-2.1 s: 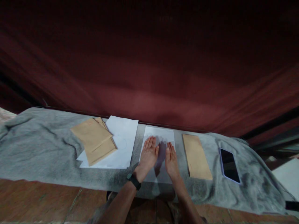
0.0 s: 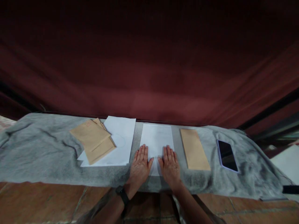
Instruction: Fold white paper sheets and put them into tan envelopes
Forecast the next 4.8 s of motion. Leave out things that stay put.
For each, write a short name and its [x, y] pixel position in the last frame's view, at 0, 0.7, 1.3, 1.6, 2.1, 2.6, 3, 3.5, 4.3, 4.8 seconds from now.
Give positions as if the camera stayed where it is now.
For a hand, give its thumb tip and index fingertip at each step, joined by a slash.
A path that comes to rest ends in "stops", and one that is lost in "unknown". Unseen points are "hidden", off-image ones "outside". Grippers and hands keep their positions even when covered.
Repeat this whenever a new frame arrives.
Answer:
left hand: [151, 159]/[148, 147] [153, 168]/[156, 156] [153, 166]/[148, 152] [152, 166]/[145, 152] [158, 167]/[161, 153] [156, 160]/[156, 148] [160, 162]/[154, 149] [158, 162]/[158, 149] [150, 155]/[145, 144] [157, 142]/[158, 135]
right hand: [159, 159]/[164, 148] [157, 165]/[156, 153] [162, 161]/[166, 150] [167, 161]/[171, 150] [156, 160]/[156, 150] [159, 159]/[161, 149] [163, 159]/[169, 148] [160, 159]/[162, 147] [163, 157]/[169, 146] [161, 141]/[162, 135]

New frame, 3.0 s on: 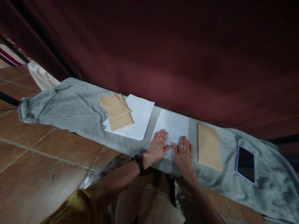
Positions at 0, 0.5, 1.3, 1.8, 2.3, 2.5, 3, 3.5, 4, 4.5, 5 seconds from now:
left hand: [170, 147]/[167, 134] [168, 146]/[171, 135] [163, 138]/[159, 127] [172, 129]/[173, 122] [170, 123]/[172, 118] [169, 121]/[169, 115] [164, 117]/[161, 111] [172, 123]/[174, 117] [164, 119]/[162, 113] [170, 143]/[174, 132] [165, 140]/[163, 129]
right hand: [175, 146]/[182, 137] [172, 144]/[175, 134] [175, 144]/[183, 136] [176, 129]/[177, 123] [172, 122]/[173, 118] [172, 121]/[173, 117] [180, 123]/[187, 120] [175, 123]/[176, 119] [181, 125]/[185, 121] [169, 139]/[171, 130] [174, 146]/[180, 137]

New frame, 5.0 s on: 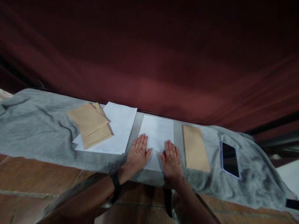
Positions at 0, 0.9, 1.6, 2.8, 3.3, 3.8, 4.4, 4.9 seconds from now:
left hand: [150, 150]/[147, 137] [152, 167]/[155, 154] [140, 166]/[150, 159] [139, 145]/[139, 147] [140, 143]/[137, 147] [142, 141]/[141, 142] [140, 143]/[142, 133] [137, 144]/[140, 138]
right hand: [161, 154]/[166, 144] [161, 158]/[161, 148] [178, 159]/[169, 148] [175, 150]/[172, 153] [174, 152]/[171, 152] [175, 148]/[174, 149] [175, 152]/[178, 140] [174, 152]/[173, 143]

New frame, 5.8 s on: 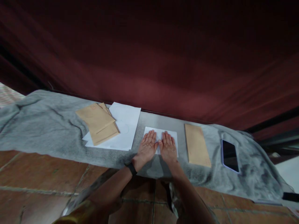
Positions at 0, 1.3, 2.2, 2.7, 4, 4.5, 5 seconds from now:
left hand: [156, 143]/[156, 133] [164, 150]/[166, 139] [159, 142]/[160, 133] [157, 137]/[154, 128] [159, 147]/[161, 136] [160, 143]/[162, 135] [158, 140]/[160, 132]

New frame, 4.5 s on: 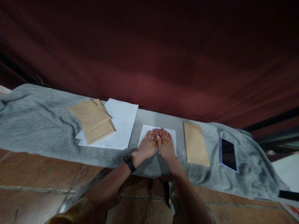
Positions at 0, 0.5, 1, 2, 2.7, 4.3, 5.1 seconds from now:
white paper sheet: [157, 140] [158, 140] [158, 140] [158, 141] [158, 140] [158, 141] [167, 129]
left hand: [158, 142]/[160, 133] [156, 139]/[158, 130] [155, 142]/[152, 131] [154, 148]/[155, 137] [154, 140]/[157, 132] [147, 138]/[149, 132] [155, 134]/[154, 130]
right hand: [159, 137]/[159, 131] [159, 137]/[160, 129] [163, 142]/[167, 133] [158, 147]/[160, 137] [157, 137]/[158, 130] [163, 141]/[168, 133] [179, 132]/[173, 125]

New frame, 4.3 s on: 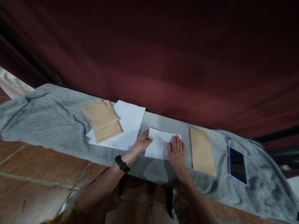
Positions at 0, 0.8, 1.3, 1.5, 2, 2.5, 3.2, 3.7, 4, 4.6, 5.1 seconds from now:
white paper sheet: [164, 145] [174, 133] [162, 142] stops
left hand: [153, 141]/[155, 135] [161, 138]/[161, 133] [147, 140]/[145, 125] [145, 140]/[146, 124] [146, 140]/[151, 131] [162, 148]/[164, 138] [159, 140]/[163, 132] [158, 139]/[157, 130] [157, 138]/[154, 129] [155, 141]/[149, 131] [163, 157]/[166, 145]
right hand: [168, 145]/[174, 137] [186, 137]/[180, 129] [179, 145]/[181, 140] [178, 147]/[181, 139] [179, 149]/[180, 142] [162, 142]/[161, 136] [161, 139]/[162, 132] [161, 139]/[165, 132] [165, 141]/[170, 133] [172, 146]/[179, 138] [162, 148]/[162, 140]

